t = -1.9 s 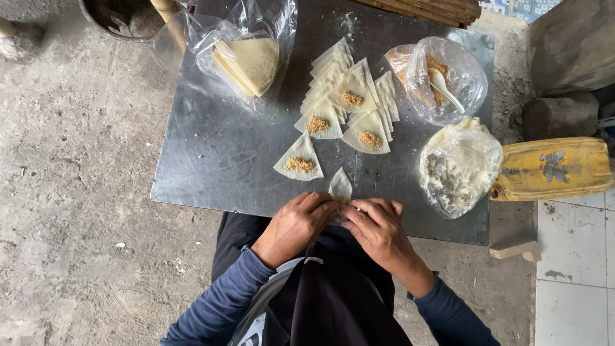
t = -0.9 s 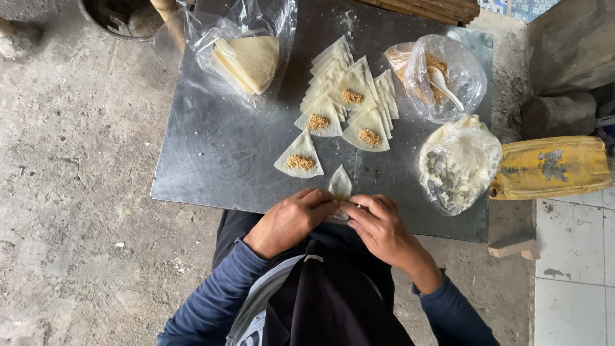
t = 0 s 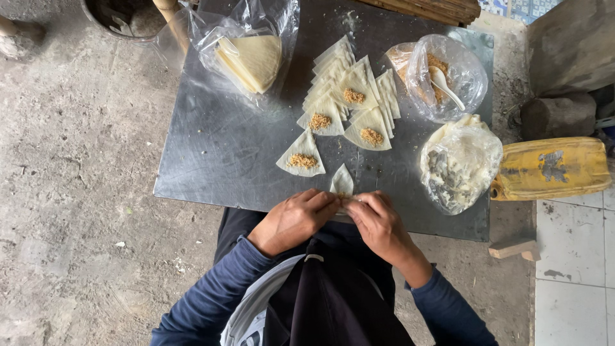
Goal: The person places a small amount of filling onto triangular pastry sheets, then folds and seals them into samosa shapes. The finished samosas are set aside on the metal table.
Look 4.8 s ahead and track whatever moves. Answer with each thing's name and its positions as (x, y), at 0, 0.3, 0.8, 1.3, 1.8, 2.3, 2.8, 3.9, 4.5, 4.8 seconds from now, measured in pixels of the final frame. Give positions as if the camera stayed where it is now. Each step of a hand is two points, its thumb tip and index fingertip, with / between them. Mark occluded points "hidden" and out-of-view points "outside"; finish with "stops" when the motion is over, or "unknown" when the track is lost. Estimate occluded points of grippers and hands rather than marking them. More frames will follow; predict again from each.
triangular pastry sheet with filling: (342, 188) (341, 188) (343, 189) (342, 186) (343, 185) (343, 181) (344, 180) (344, 172) (344, 174) (345, 181)
left hand: (326, 212)/(339, 198) (328, 210)/(336, 195) (337, 214)/(341, 199) (336, 207)/(334, 195) (329, 200)/(333, 190) (336, 189)/(331, 183) (333, 194)/(333, 188) (331, 192)/(339, 170) (330, 191)/(338, 173) (331, 197)/(338, 180)
right hand: (347, 211)/(345, 201) (348, 219)/(343, 204) (350, 215)/(349, 201) (344, 222)/(348, 204) (356, 198)/(354, 191) (351, 207)/(347, 196) (347, 203)/(349, 197) (349, 184)/(346, 178) (352, 184)/(351, 169) (350, 193)/(350, 182)

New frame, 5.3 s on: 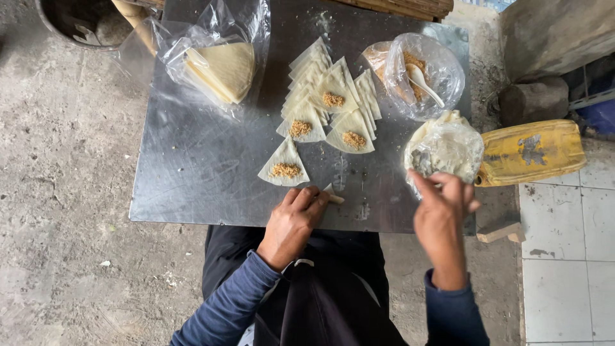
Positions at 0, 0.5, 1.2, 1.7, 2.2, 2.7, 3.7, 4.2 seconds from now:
triangular pastry sheet with filling: (332, 196) (333, 196) (334, 197) (332, 192) (327, 185) (332, 180) hidden hidden
left hand: (316, 210)/(326, 190) (317, 210)/(326, 190) (315, 211)/(327, 191) (320, 201)/(325, 182) (310, 202)/(318, 179) (255, 192)/(247, 176) (262, 175)/(254, 168) (260, 178)/(255, 170)
right hand: (429, 193)/(412, 174) (452, 193)/(439, 175) (359, 205)/(350, 192) (337, 199)/(336, 191) (338, 202)/(334, 179) (333, 189)/(335, 172) (309, 263)/(306, 253) (303, 189)/(301, 181)

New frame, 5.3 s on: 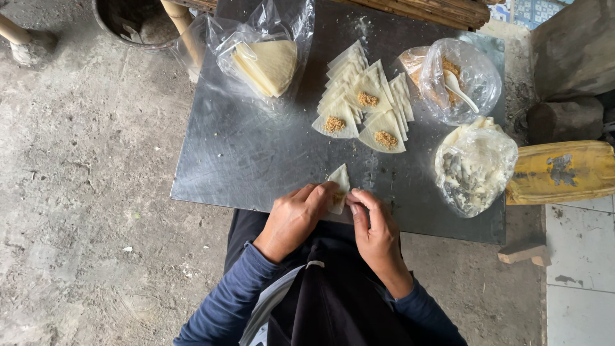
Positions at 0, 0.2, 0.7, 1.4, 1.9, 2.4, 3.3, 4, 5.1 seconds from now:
triangular pastry sheet with filling: (337, 190) (336, 189) (338, 188) (338, 187) (338, 184) (340, 184) (341, 181) (339, 177) (338, 169)
left hand: (327, 202)/(332, 185) (325, 201)/(330, 190) (328, 213)/(333, 193) (325, 217)/(333, 194) (331, 205)/(333, 190) (335, 195)/(330, 187) (329, 190)/(325, 181) (330, 185)/(330, 178) (323, 176)/(328, 163)
right hand: (354, 204)/(357, 190) (343, 203)/(347, 191) (340, 216)/(338, 199) (342, 205)/(340, 197) (338, 204)/(339, 194) (345, 195)/(344, 188) (337, 197)/(340, 192) (340, 189)/(341, 179) (345, 188)/(341, 166)

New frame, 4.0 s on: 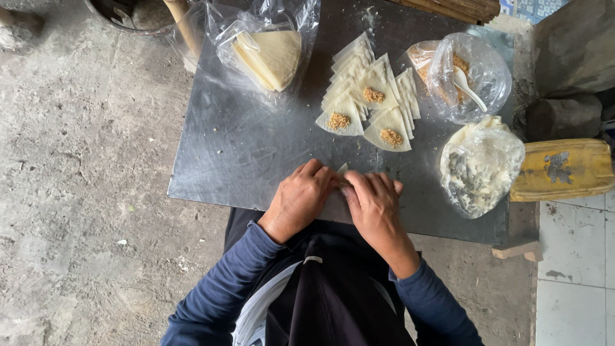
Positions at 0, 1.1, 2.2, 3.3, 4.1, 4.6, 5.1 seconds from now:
triangular pastry sheet with filling: (341, 176) (340, 168) (332, 228) hidden hidden hidden hidden
triangular pastry sheet with filling: (389, 135) (389, 135) (389, 135) (389, 135) (392, 133) (375, 170) (358, 189)
left hand: (333, 184)/(332, 177) (325, 175)/(331, 162) (314, 135)/(308, 120) (360, 145)/(356, 131) (367, 132)/(370, 115) (360, 170)/(356, 161) (346, 201)/(347, 190)
right hand: (343, 189)/(343, 178) (348, 188)/(345, 165) (332, 235)/(334, 224) (407, 150)/(405, 144) (405, 147)/(409, 133) (391, 180)/(397, 172) (375, 203)/(373, 192)

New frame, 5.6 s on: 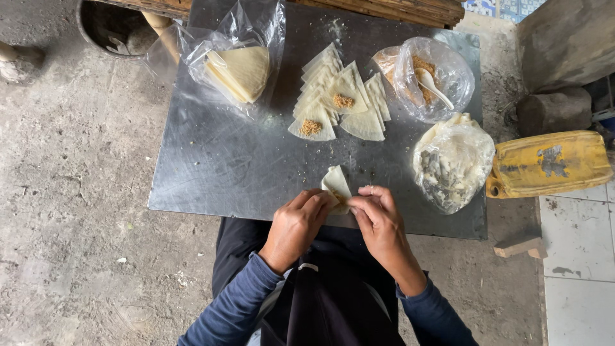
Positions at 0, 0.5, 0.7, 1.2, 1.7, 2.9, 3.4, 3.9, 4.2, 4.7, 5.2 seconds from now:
triangular pastry sheet with filling: (336, 190) (335, 187) (336, 189) (335, 189) (332, 191) (331, 187) (333, 182) (332, 181) (333, 178) (334, 176) (329, 169)
left hand: (329, 206)/(328, 196) (328, 211)/(331, 196) (323, 218)/(330, 200) (324, 214)/(332, 196) (330, 208)/(327, 197) (326, 201)/(321, 196) (329, 195)/(322, 191) (323, 191)/(325, 179) (325, 193)/(326, 180) (324, 187)/(326, 172) (318, 180)/(321, 160)
right hand: (356, 207)/(351, 200) (340, 205)/(341, 196) (342, 218)/(341, 201) (340, 219)/(340, 202) (345, 204)/(344, 196) (338, 202)/(335, 192) (341, 197)/(334, 182) (337, 194)/(336, 182) (339, 188)/(333, 176) (340, 184)/(336, 176) (340, 182)/(336, 161)

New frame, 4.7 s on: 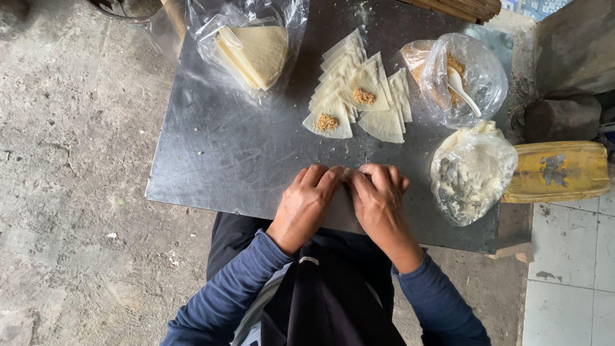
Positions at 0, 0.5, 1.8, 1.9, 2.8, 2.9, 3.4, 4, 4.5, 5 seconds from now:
triangular pastry sheet with filling: (328, 120) (328, 120) (328, 120) (328, 120) (325, 118) (324, 124) (321, 194) (322, 190) (326, 188) (327, 189)
left hand: (334, 186)/(337, 170) (328, 179)/(333, 158) (306, 122)/(296, 117) (306, 121)/(297, 116) (306, 117)/(303, 108) (306, 120)/(303, 112) (306, 200)/(303, 193) (317, 207)/(316, 196) (316, 216)/(320, 200) (323, 220)/(320, 201)
right hand: (350, 184)/(346, 175) (350, 182)/(348, 160) (308, 242)/(312, 227) (312, 271)/(308, 255) (347, 123)/(353, 120) (345, 126)/(350, 119) (341, 206)/(342, 196) (329, 208)/(330, 198) (334, 215)/(330, 201) (333, 207)/(333, 199)

